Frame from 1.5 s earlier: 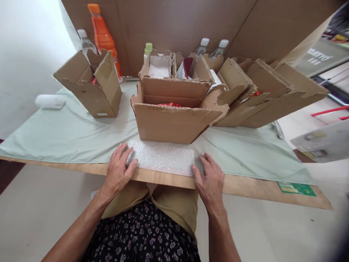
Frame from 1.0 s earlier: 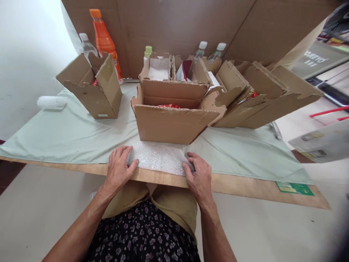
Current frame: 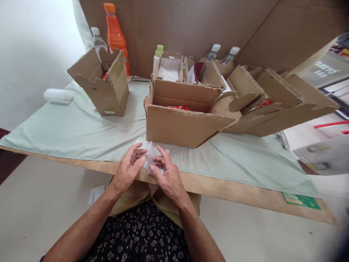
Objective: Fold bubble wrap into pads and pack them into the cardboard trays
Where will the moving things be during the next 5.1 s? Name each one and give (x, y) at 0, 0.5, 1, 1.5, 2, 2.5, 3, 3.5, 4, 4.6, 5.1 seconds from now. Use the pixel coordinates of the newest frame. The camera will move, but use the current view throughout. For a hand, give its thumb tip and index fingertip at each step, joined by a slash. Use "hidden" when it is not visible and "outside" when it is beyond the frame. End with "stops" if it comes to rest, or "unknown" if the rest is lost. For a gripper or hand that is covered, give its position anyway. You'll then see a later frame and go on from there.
bubble wrap sheet: (152, 155) (152, 153) (155, 157) (156, 158) (157, 160) (156, 162) (154, 161) (149, 163) (147, 162) (145, 165) (141, 164)
left hand: (145, 156)/(143, 145) (151, 157)/(144, 142) (145, 154)/(147, 143) (146, 157)/(147, 142) (145, 157)/(149, 150) (147, 163)/(151, 162) (146, 164)/(149, 163) (154, 184)/(152, 173) (142, 173)/(146, 172) (139, 177)/(140, 170) (132, 163)/(132, 156)
right hand: (152, 165)/(155, 146) (155, 166)/(155, 148) (166, 154)/(164, 148) (165, 155)/(164, 150) (168, 158)/(166, 153) (170, 165)/(167, 157) (166, 167)/(160, 164) (164, 173)/(159, 174) (161, 168)/(157, 161) (154, 170)/(150, 168) (147, 159)/(147, 157)

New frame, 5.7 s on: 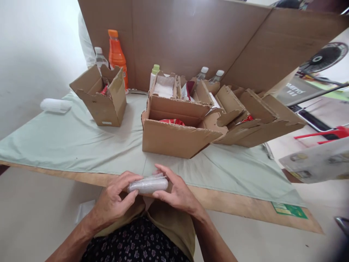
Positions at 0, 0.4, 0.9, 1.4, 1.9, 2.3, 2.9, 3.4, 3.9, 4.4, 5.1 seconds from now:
bubble wrap sheet: (148, 186) (184, 177) (216, 115) (206, 128) (197, 142) (197, 142) (197, 142) (197, 142) (197, 142) (197, 142) hidden
cardboard tray with red snack packs: (177, 128) (177, 128) (181, 127) (180, 127) (179, 128) (169, 148) (174, 140) (142, 138) (143, 132) (135, 114) (134, 91)
left hand: (134, 188)/(144, 181) (146, 149)/(150, 127) (152, 134)/(161, 129) (153, 135)/(163, 131) (152, 147)/(143, 121) (142, 177)/(138, 159) (136, 162)/(135, 141) (116, 136)/(111, 124) unknown
right hand: (153, 191)/(152, 172) (192, 180)/(191, 173) (223, 121)/(228, 119) unknown

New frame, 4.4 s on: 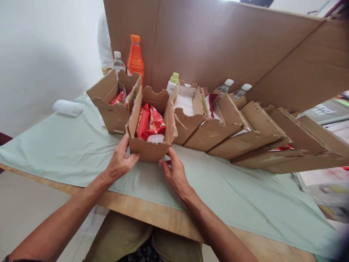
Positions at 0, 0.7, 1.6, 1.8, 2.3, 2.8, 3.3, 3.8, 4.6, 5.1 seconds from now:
cardboard tray with red snack packs: (152, 127) (153, 104) stops
cardboard tray with red and pink snack packs: (115, 101) (115, 101) (116, 103) (113, 120) (186, 181) (199, 152) stops
bubble wrap sheet: hidden hidden hidden hidden (118, 119) (118, 119) (118, 119) (120, 117) (154, 187) (161, 187)
right hand: (162, 160)/(162, 141) (158, 162)/(152, 160) (125, 113)/(122, 115) (131, 138)/(125, 141) (239, 205)/(238, 169) (212, 177)/(217, 166) (202, 180)/(203, 172) (203, 182)/(203, 169) (190, 199)/(181, 194) (189, 200)/(190, 193)

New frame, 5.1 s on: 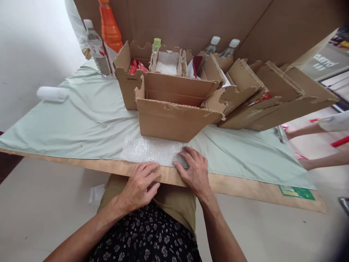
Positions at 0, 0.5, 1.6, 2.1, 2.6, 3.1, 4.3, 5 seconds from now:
bubble wrap sheet: (153, 151) (157, 154) (160, 155) (162, 161) (166, 158) (163, 170) (161, 179) (153, 161)
left hand: (156, 180)/(162, 176) (146, 162)/(150, 158) (142, 159)/(145, 149) (134, 160)/(140, 155) (130, 151)/(132, 153) (133, 176)/(139, 176) (129, 207)/(139, 174) (131, 164)/(129, 167)
right hand: (177, 158)/(180, 153) (188, 164)/(185, 166) (184, 151)/(178, 149) (191, 179)/(185, 181) (202, 167)/(196, 161) (191, 185)/(183, 182) (193, 183)/(186, 180) (181, 161)/(180, 154)

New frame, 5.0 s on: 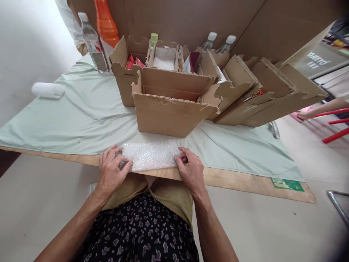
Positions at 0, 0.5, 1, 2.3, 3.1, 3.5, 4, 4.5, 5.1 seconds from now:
left hand: (129, 159)/(127, 162) (128, 157)/(123, 150) (126, 156)/(124, 157) (141, 177)/(148, 162) (139, 157)/(141, 150) (140, 160)/(142, 152) (141, 165)/(144, 165) (143, 157)/(145, 152) (142, 155)/(144, 151)
right hand: (178, 155)/(177, 149) (179, 151)/(181, 145) (177, 155)/(178, 151) (168, 177)/(163, 162) (163, 168)/(165, 154) (161, 168)/(155, 165) (160, 170)/(158, 160) (165, 164)/(164, 155) (156, 168)/(151, 160)

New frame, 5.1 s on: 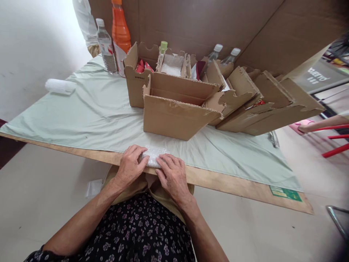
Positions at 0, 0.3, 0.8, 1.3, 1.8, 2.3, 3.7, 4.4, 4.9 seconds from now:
cardboard tray with red and pink snack packs: (178, 106) (178, 106) (178, 106) (178, 106) (178, 106) (178, 106) (180, 104) (178, 113) (153, 124)
bubble wrap sheet: (153, 159) (156, 155) (151, 162) (162, 167) (164, 166) (168, 165) hidden (192, 110) (192, 110)
left hand: (146, 155)/(148, 151) (142, 160)/(141, 151) (152, 165)/(154, 157) (159, 172)/(161, 163) (155, 169)/(162, 164) (158, 166)/(168, 164) (150, 113)/(160, 108) (159, 122)/(152, 107) (135, 142)/(132, 136)
right hand: (158, 168)/(154, 160) (163, 160)/(159, 155) (157, 170)/(155, 163) (163, 167)/(161, 163) (165, 167)/(167, 152) (179, 165)/(175, 159) (195, 109)/(199, 114) (197, 129)/(198, 126) (177, 142)/(180, 144)

